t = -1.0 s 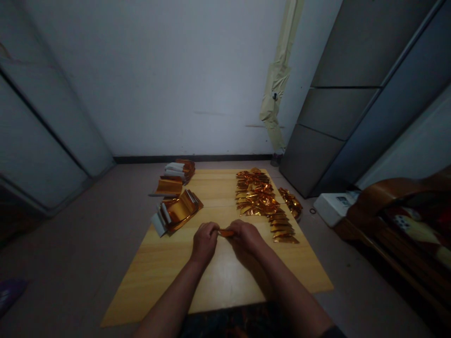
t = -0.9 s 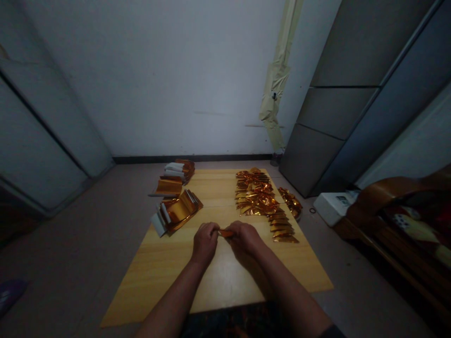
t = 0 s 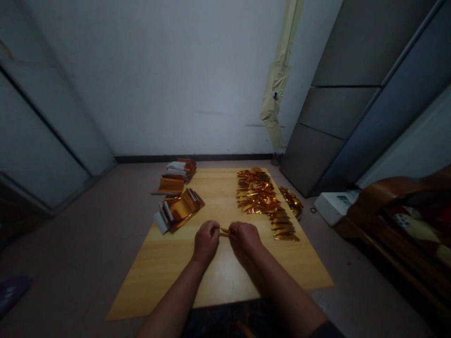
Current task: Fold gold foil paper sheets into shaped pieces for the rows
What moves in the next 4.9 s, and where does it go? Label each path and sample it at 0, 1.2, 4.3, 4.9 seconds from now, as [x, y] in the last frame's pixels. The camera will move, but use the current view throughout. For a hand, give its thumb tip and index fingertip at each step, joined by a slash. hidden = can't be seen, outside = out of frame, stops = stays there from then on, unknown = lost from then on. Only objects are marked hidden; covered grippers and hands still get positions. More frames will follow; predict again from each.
left hand: [216, 230]/[219, 229] [217, 223]/[216, 217] [220, 226]/[220, 221] [221, 228]/[222, 232]
right hand: [231, 232]/[229, 234] [229, 227]/[227, 229] [223, 230]/[221, 234] [225, 226]/[226, 232]

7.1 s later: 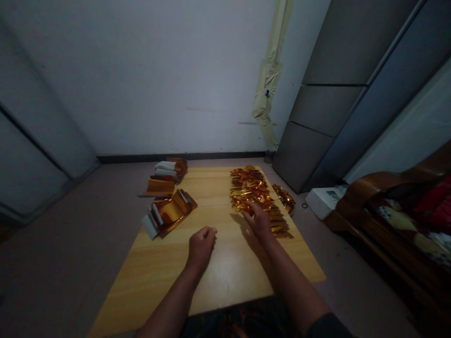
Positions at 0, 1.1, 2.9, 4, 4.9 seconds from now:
gold foil sheet with white backing: hidden hidden [178, 203] [215, 230] [218, 240]
left hand: [217, 229]/[218, 236] [210, 230]/[213, 228] [181, 215]/[180, 213] [201, 227]/[200, 214] [213, 241]/[222, 236]
right hand: [245, 213]/[242, 203] [229, 225]/[224, 220] [227, 228]/[225, 231] [222, 240]/[224, 220] [232, 243]/[224, 241]

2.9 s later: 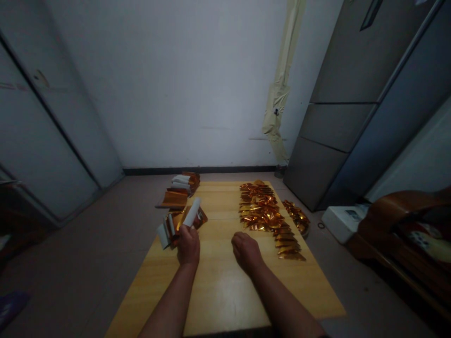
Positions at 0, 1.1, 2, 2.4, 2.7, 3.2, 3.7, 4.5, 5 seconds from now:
gold foil sheet with white backing: [190, 215] [224, 245] [227, 256] [222, 253] [222, 259] [222, 253] [224, 250] stops
left hand: [193, 227]/[191, 225] [211, 240]/[210, 227] [222, 257]/[230, 252] [214, 250]/[221, 250] [204, 271]/[215, 267] [210, 262]/[218, 254] [212, 257]/[218, 247] [207, 254]/[212, 238] [208, 255]/[214, 249]
right hand: [236, 243]/[234, 247] [230, 256]/[233, 235] [241, 260]/[233, 257] [235, 250]/[228, 253] [238, 259]/[232, 260] [235, 248]/[233, 257] [236, 242]/[234, 248] [230, 239]/[232, 242] [229, 237]/[232, 241]

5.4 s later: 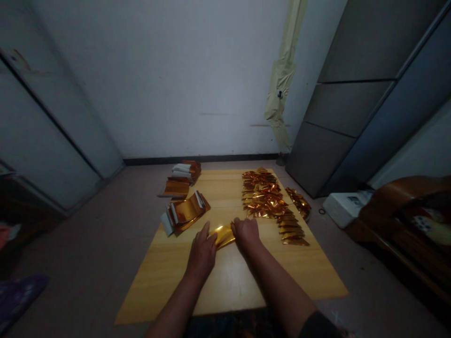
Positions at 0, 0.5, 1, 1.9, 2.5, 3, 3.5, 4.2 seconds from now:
left hand: [212, 241]/[218, 236] [218, 241]/[217, 235] [215, 238]/[217, 229] [214, 238]/[218, 229] [208, 242]/[217, 228] [213, 243]/[217, 229] [214, 239]/[217, 229] [214, 230]/[213, 235]
right hand: [232, 224]/[235, 226] [233, 225]/[237, 225] [234, 237]/[231, 239] [227, 240]/[231, 236] [244, 242]/[236, 235] [237, 246]/[232, 238] [233, 233]/[232, 238] [232, 226]/[235, 227]

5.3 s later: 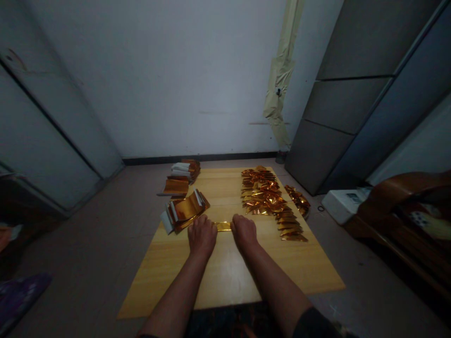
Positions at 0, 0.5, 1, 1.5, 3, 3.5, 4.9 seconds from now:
right hand: [233, 222]/[234, 224] [233, 222]/[234, 223] [231, 224]/[230, 223] [225, 227]/[230, 221] [237, 233]/[233, 225] [237, 230]/[232, 222] [233, 236]/[228, 233]

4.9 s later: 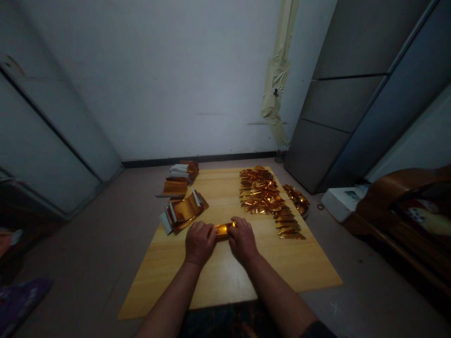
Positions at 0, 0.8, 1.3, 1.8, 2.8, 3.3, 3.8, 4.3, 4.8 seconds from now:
left hand: [215, 227]/[214, 229] [216, 234]/[217, 226] [215, 233]/[216, 220] [215, 234]/[215, 221] [219, 238]/[216, 244] [222, 240]/[224, 233] [222, 237]/[224, 230] [223, 235]/[224, 231] [216, 234]/[218, 234]
right hand: [232, 236]/[227, 233] [228, 237]/[227, 235] [235, 236]/[230, 219] [236, 236]/[230, 224] [231, 238]/[229, 234] [231, 237]/[230, 234] [232, 235]/[230, 232] [233, 235]/[231, 231] [234, 229]/[234, 235]

